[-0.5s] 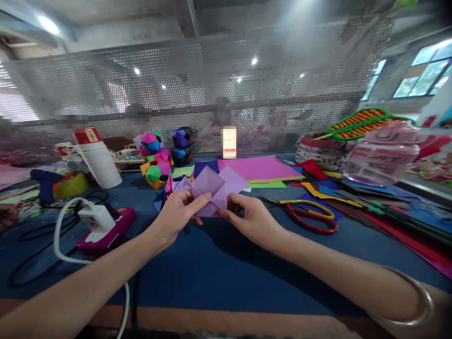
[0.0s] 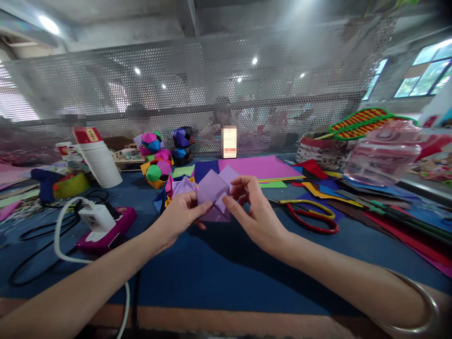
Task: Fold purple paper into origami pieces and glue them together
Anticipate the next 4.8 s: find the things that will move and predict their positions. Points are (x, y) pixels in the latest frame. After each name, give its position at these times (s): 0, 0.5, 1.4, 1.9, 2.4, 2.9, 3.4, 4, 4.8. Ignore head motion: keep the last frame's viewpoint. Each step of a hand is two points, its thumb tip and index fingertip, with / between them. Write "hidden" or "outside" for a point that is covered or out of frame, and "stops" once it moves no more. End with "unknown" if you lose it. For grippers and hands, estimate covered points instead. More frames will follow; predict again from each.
folded light purple origami paper: (213, 196) (219, 193) (210, 198) (209, 201) (209, 204) (209, 204) (209, 200) (205, 200) (204, 202)
left hand: (219, 203)/(216, 203) (221, 206)/(220, 201) (212, 194)/(213, 190) (212, 193)/(209, 191) (214, 201)/(211, 194) (214, 202)/(211, 196) (214, 200)/(211, 193) (213, 202)/(208, 196) (216, 204)/(211, 191)
right hand: (225, 198)/(231, 185) (226, 196)/(225, 191) (223, 217)/(213, 217) (225, 217)/(212, 218) (216, 228)/(217, 223) (213, 219)/(219, 190) (213, 215)/(226, 185) (209, 211)/(220, 215) (209, 209)/(222, 195)

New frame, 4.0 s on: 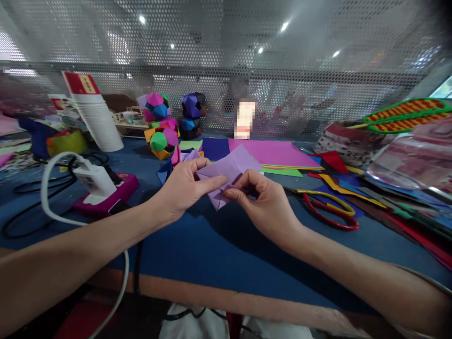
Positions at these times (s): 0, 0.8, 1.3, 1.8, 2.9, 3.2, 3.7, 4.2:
folded light purple origami paper: (220, 178) (219, 180) (224, 176) (225, 177) (226, 176) (226, 175) (217, 172) (227, 184)
left hand: (231, 181)/(224, 174) (235, 183)/(227, 169) (234, 181)/(221, 165) (233, 181)/(218, 164) (237, 178)/(231, 158) (238, 179)/(233, 167) (228, 170)/(223, 162) (232, 186)/(227, 169)
right hand: (223, 191)/(235, 196) (225, 188)/(240, 174) (232, 185)/(241, 174) (243, 183)/(249, 171) (219, 202)/(219, 206) (219, 201)/(223, 208) (236, 182)/(239, 194) (252, 167)/(250, 185)

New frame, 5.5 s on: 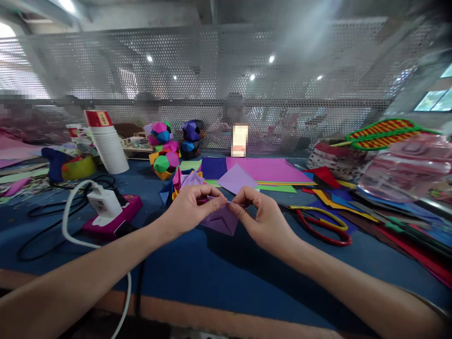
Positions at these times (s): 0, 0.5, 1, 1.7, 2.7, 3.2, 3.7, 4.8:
folded light purple origami paper: (221, 216) (216, 221) (219, 222) (218, 213) (221, 209) (229, 211) (241, 217) (228, 196)
left hand: (229, 199)/(225, 204) (226, 199)/(222, 208) (228, 205)/(216, 217) (223, 193)/(214, 202) (221, 190)/(213, 194) (222, 193)/(216, 198) (236, 220)/(231, 214) (220, 184)/(217, 187)
right hand: (231, 203)/(237, 211) (225, 202)/(232, 212) (224, 208)/(237, 216) (230, 194)/(240, 206) (237, 192)/(241, 203) (241, 189)/(244, 200) (238, 190)/(241, 201) (237, 196)/(241, 206)

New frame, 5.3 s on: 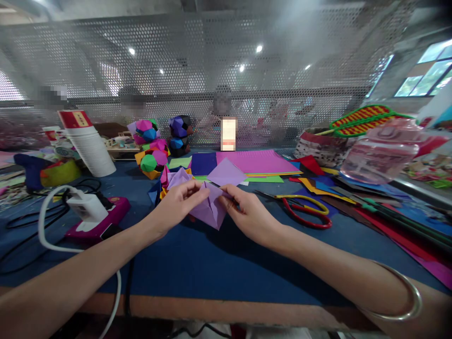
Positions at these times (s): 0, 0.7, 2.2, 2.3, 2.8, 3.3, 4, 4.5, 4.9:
folded light purple origami paper: (211, 205) (209, 200) (209, 194) (209, 195) (209, 185) (211, 198) (201, 202) (212, 182) (216, 180)
left hand: (211, 192)/(211, 197) (210, 190)/(208, 196) (205, 184)/(198, 199) (205, 183)/(203, 194) (207, 188)/(208, 183) (205, 197)/(214, 185) (201, 180)/(202, 183) (206, 185)/(208, 185) (200, 177)/(202, 178)
right hand: (220, 198)/(216, 199) (213, 207)/(211, 207) (222, 199)/(230, 206) (221, 200)/(230, 207) (218, 191)/(218, 193) (216, 204)/(217, 211) (213, 208)/(213, 217) (218, 192)/(217, 199) (222, 187)/(228, 200)

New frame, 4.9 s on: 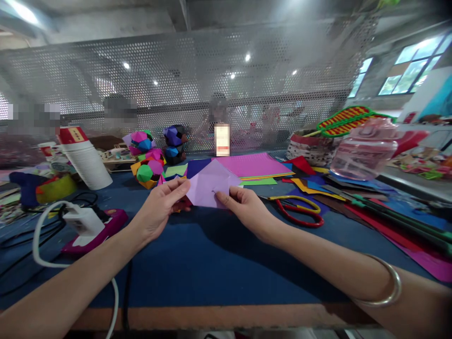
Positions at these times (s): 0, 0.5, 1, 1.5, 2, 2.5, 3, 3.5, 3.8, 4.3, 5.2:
folded light purple origami paper: (209, 186) (210, 185) (214, 192) (214, 193) (210, 198) (207, 208) (204, 200) (203, 210) (201, 208) (197, 208) (201, 216)
left hand: (193, 184)/(196, 185) (198, 194)/(192, 180) (199, 201)/(204, 184) (202, 206)/(204, 189) (199, 199)/(202, 197) (197, 207)/(205, 204) (205, 207)/(202, 199) (212, 218)/(208, 213) (212, 213)/(208, 207) (206, 208)/(205, 200) (208, 219)/(207, 210)
right hand: (215, 192)/(222, 204) (216, 190)/(218, 198) (217, 200)/(218, 198) (218, 202)/(217, 198) (218, 207)/(214, 207) (214, 210)/(211, 209) (209, 208)/(207, 206) (214, 205)/(208, 205) (214, 211)/(206, 207) (216, 210)/(206, 196) (207, 217)/(207, 214)

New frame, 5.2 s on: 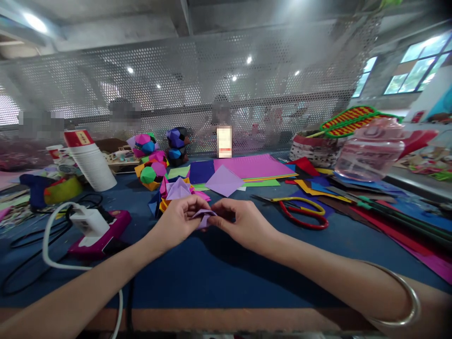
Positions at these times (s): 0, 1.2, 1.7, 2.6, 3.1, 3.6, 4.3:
folded light purple origami paper: (203, 218) (206, 207) (209, 211) (213, 204) (213, 206) (213, 206) (218, 213)
left hand: (211, 220)/(210, 211) (209, 211)/(214, 207) (202, 219)/(212, 218) (205, 209)/(210, 218) (208, 214)/(212, 213) stops
right hand: (210, 219)/(210, 215) (214, 212)/(216, 213) (217, 219)/(213, 215) (218, 209)/(214, 211) (217, 211)/(214, 215) (218, 209)/(211, 199) (222, 215)/(217, 216)

